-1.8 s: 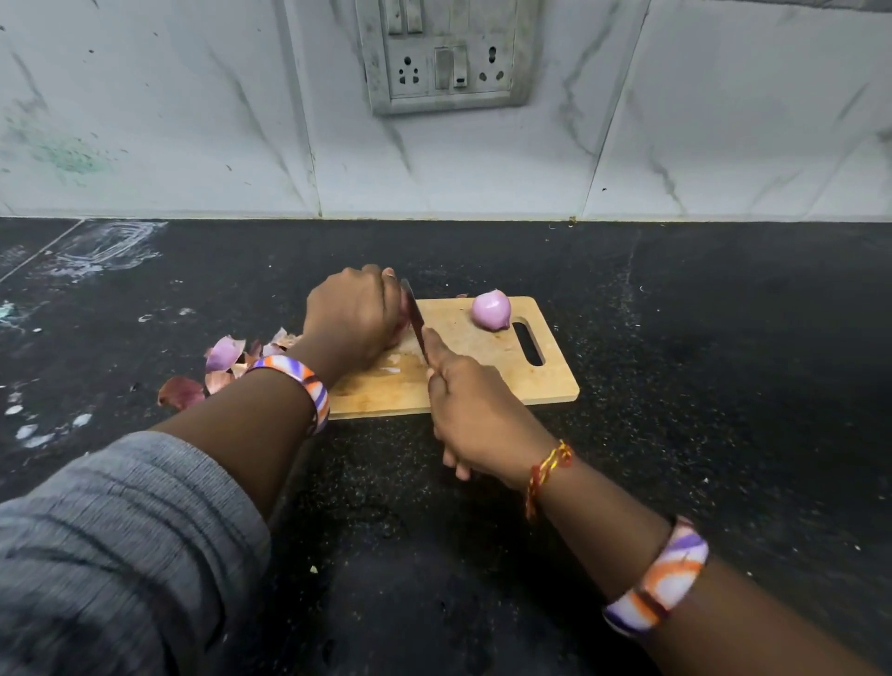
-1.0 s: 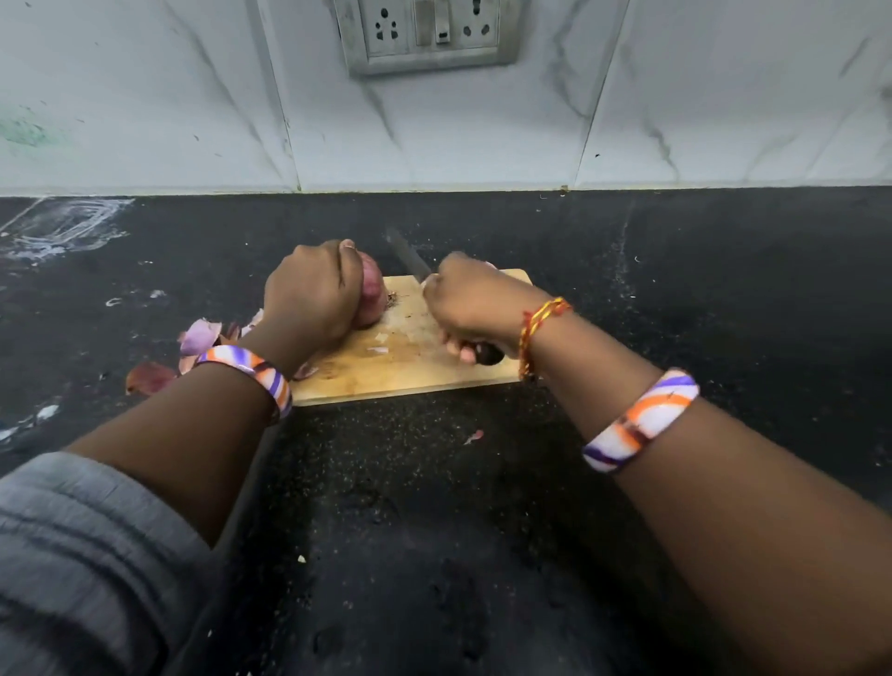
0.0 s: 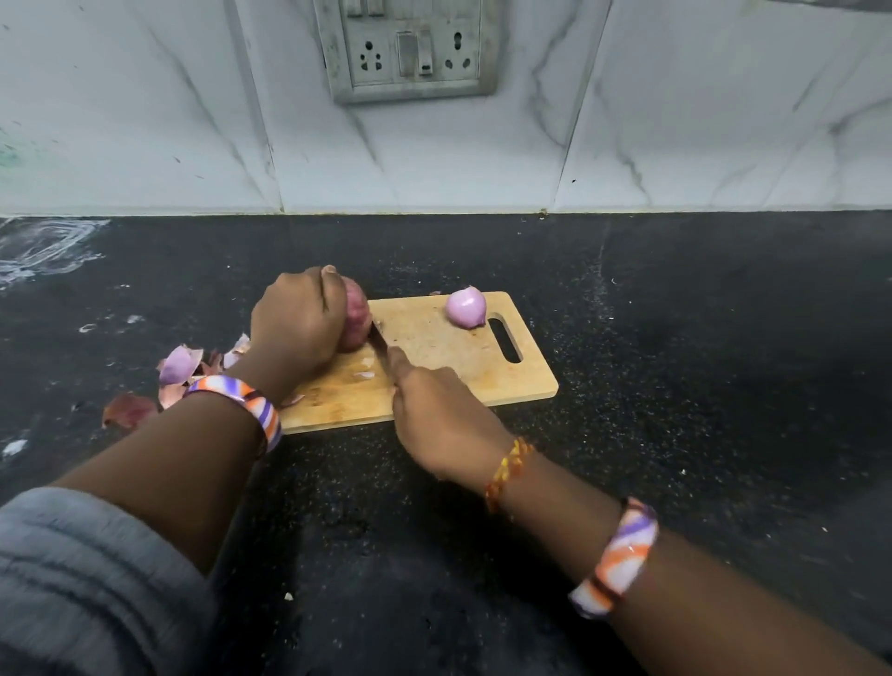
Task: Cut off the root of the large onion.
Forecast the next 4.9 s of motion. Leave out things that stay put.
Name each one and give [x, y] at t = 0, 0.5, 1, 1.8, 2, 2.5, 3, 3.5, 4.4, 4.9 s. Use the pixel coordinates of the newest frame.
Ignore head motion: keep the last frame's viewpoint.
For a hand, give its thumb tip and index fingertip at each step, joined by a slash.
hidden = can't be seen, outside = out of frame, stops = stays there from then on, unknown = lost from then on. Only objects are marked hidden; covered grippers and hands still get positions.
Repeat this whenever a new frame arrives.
large red onion: [343, 314] [345, 313] [345, 313] [346, 315] [343, 314] [346, 317] [337, 324] [337, 321] [323, 304] [322, 325]
black-handled knife: [389, 362] [384, 314] [374, 303] [376, 348] [377, 362] [383, 345] [375, 331] [375, 369] [386, 364] [436, 383]
left hand: [327, 260]/[330, 289] [332, 260]/[334, 296] [338, 263]/[336, 298] [333, 261]/[332, 299] [322, 257]/[323, 299] [351, 267]/[347, 272] [349, 284]/[334, 291] [338, 264]/[326, 290] [303, 247]/[315, 292] [303, 275]/[290, 320]
right hand: [399, 394]/[383, 345] [389, 350]/[379, 291] [379, 346]/[377, 282] [392, 428]/[389, 385] [386, 425]/[376, 357] [394, 386]/[385, 328] [387, 366]/[377, 322] [398, 429]/[380, 351] [414, 405]/[388, 336] [452, 410]/[436, 347]

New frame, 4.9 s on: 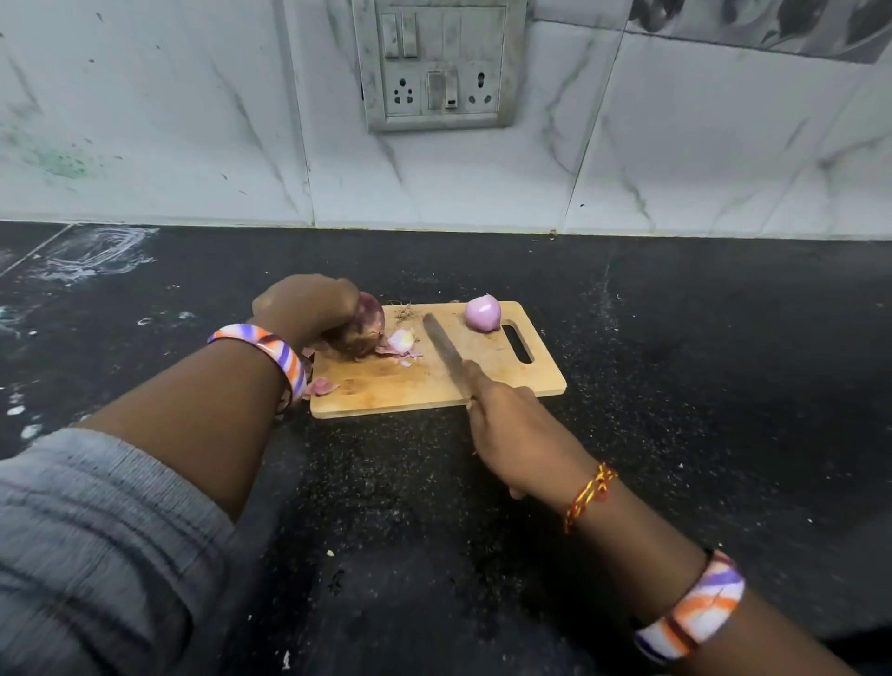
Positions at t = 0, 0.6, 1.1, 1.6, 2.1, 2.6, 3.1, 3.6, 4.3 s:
large red onion: [355, 325] [363, 333] [384, 313] [380, 313] [381, 312] [374, 315] [377, 297] [360, 314] [381, 310]
black-handled knife: [460, 376] [445, 345] [450, 339] [417, 324] [414, 330] [404, 340] [413, 355] [408, 355] [489, 335]
left hand: [342, 280]/[327, 320] [360, 301]/[385, 308] [390, 347]/[393, 282] [393, 333]/[388, 298] [391, 333]/[383, 304] [386, 337]/[379, 304] [383, 318]/[378, 287] [365, 340]/[368, 306] [372, 338]/[395, 296]
right hand: [474, 399]/[460, 345] [454, 363]/[437, 313] [459, 374]/[436, 335] [423, 353]/[414, 301] [428, 364]/[409, 312] [421, 387]/[410, 329] [431, 423]/[413, 350] [426, 382]/[405, 330] [506, 372]/[500, 302]

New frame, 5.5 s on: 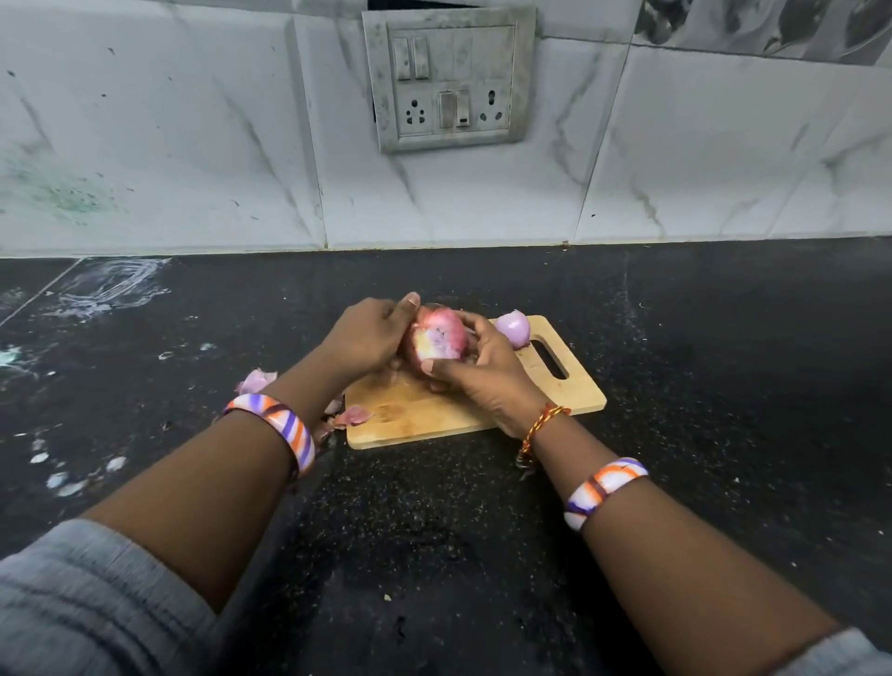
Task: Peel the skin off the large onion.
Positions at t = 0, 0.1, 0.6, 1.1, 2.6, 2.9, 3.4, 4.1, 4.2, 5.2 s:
large red onion: [438, 339] [441, 337] [438, 345] [425, 361] [418, 356] [424, 353] [436, 346] [437, 346] [437, 346] [445, 341]
left hand: [417, 292]/[417, 338] [423, 311]/[431, 303] [407, 330]/[414, 330] [427, 338]/[444, 310] [409, 326]/[414, 326] [407, 314]/[405, 316] [417, 324]/[416, 328] [419, 326]/[416, 333] [418, 328]/[415, 335] [411, 296]/[407, 325]
right hand: [422, 364]/[438, 313] [430, 356]/[440, 318] [439, 337]/[434, 325] [430, 352]/[433, 332] [382, 388]/[418, 333] [396, 385]/[429, 327] [408, 375]/[444, 321] [408, 374]/[444, 323] [408, 376]/[444, 323] [420, 375]/[452, 317]

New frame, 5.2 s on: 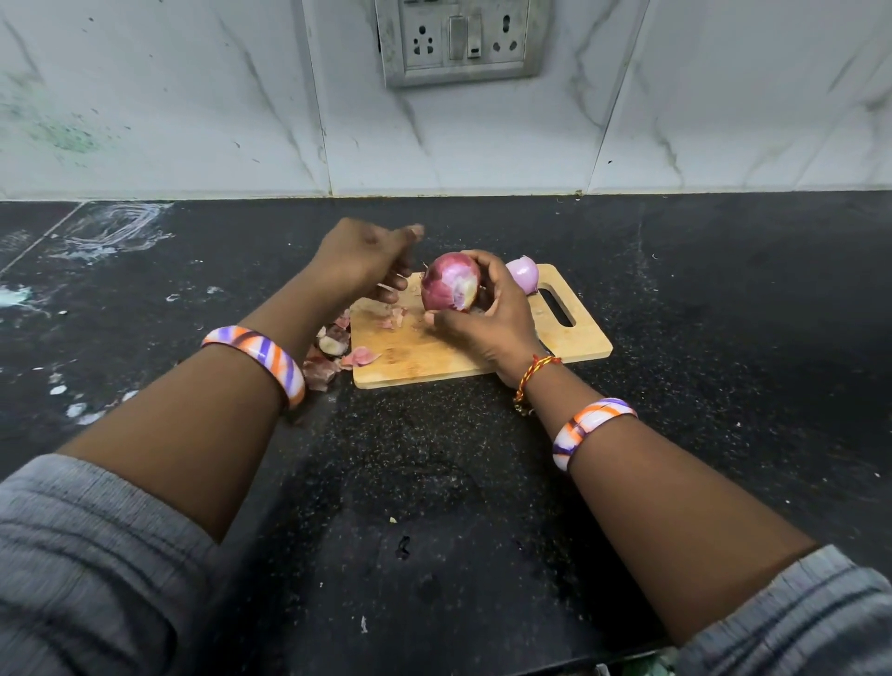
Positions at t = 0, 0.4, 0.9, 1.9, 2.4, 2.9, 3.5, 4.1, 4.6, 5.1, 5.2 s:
large red onion: [452, 284] [447, 287] [445, 288] [430, 303] [431, 306] [439, 305] [444, 291] [449, 291] [460, 278] [464, 280] [476, 275]
left hand: [418, 235]/[413, 266] [433, 266]/[428, 271] [428, 265]/[409, 270] [417, 276]/[419, 276] [418, 282]/[426, 281] [420, 280]/[412, 275] [429, 243]/[418, 258] [414, 250]/[413, 264] [390, 279]/[381, 290] [429, 255]/[431, 269] [472, 270]/[470, 300]
right hand: [426, 318]/[459, 260] [423, 321]/[455, 259] [425, 323]/[453, 260] [408, 337]/[433, 273] [416, 340]/[438, 276] [419, 334]/[443, 275] [422, 325]/[451, 263] [423, 324]/[452, 262] [429, 313]/[466, 253] [429, 294]/[473, 244] [451, 266]/[468, 251]

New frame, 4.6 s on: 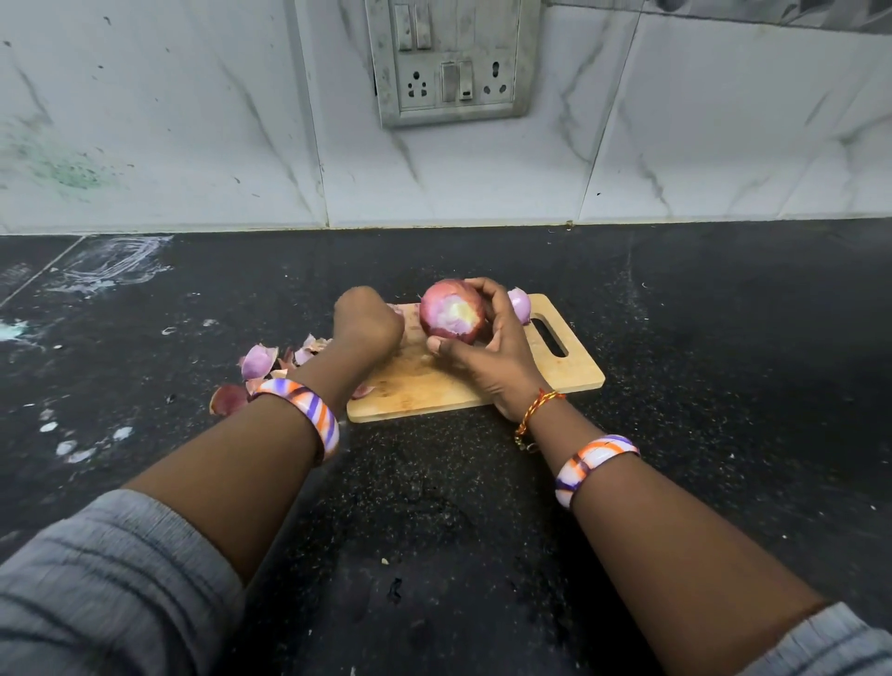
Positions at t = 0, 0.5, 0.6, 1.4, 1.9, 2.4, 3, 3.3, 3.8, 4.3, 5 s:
large red onion: [453, 311] [457, 313] [469, 308] [459, 313] [456, 314] [455, 314] [455, 318] [453, 319] [466, 310] [474, 304] [467, 309]
left hand: [384, 311]/[376, 322] [422, 289]/[425, 302] [464, 304]/[463, 332] [439, 304]/[434, 297] [444, 298]/[433, 302] [444, 295]/[419, 296] [443, 281]/[442, 289] [433, 282]/[434, 285] [415, 280]/[420, 298] [455, 303]/[450, 307] [440, 291]/[433, 300]
right hand: [423, 346]/[459, 286] [422, 327]/[466, 278] [444, 300]/[461, 284] [467, 292]/[464, 303] [455, 298]/[463, 298] [451, 300]/[460, 299] [467, 294]/[459, 301] [463, 298]/[458, 304] [479, 290]/[473, 297] [488, 290]/[476, 297] [484, 288]/[466, 299]

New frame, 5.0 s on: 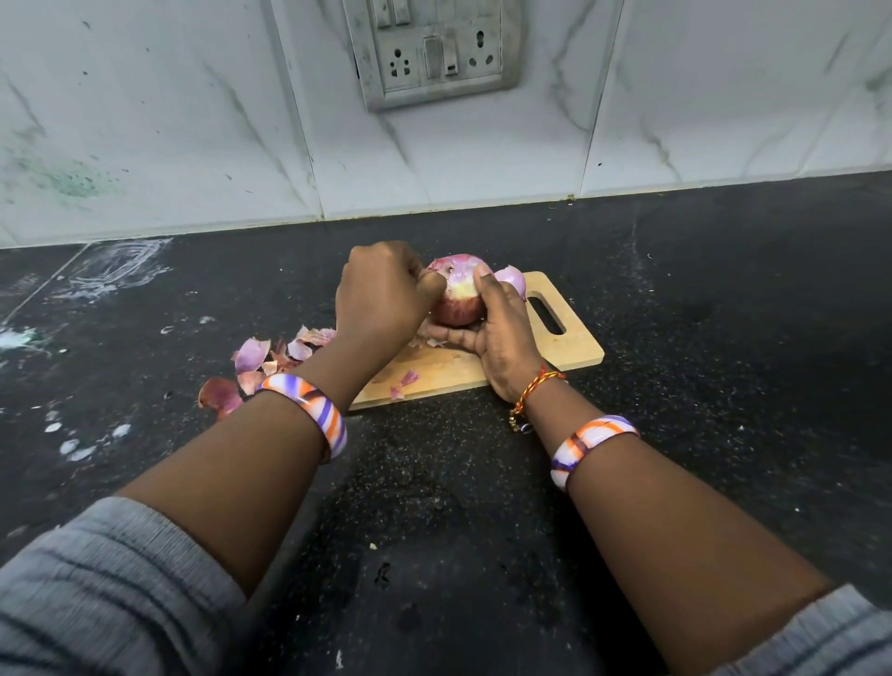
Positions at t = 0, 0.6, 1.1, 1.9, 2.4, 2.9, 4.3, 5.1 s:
large pink piece of onion skin: hidden [416, 283] [408, 321] [407, 334] stops
left hand: [426, 272]/[420, 283] [393, 271]/[384, 296] [371, 276]/[360, 302] [435, 285]/[436, 282] [414, 277]/[418, 269] [414, 263]/[416, 262] [444, 289]/[427, 309] [450, 307]/[441, 246]
right hand: [473, 267]/[457, 281] [488, 268]/[463, 284] [494, 264]/[464, 275] [452, 279]/[449, 280] [450, 290]/[455, 274] [436, 305]/[437, 275] [450, 301]/[456, 278] [467, 266]/[443, 277]

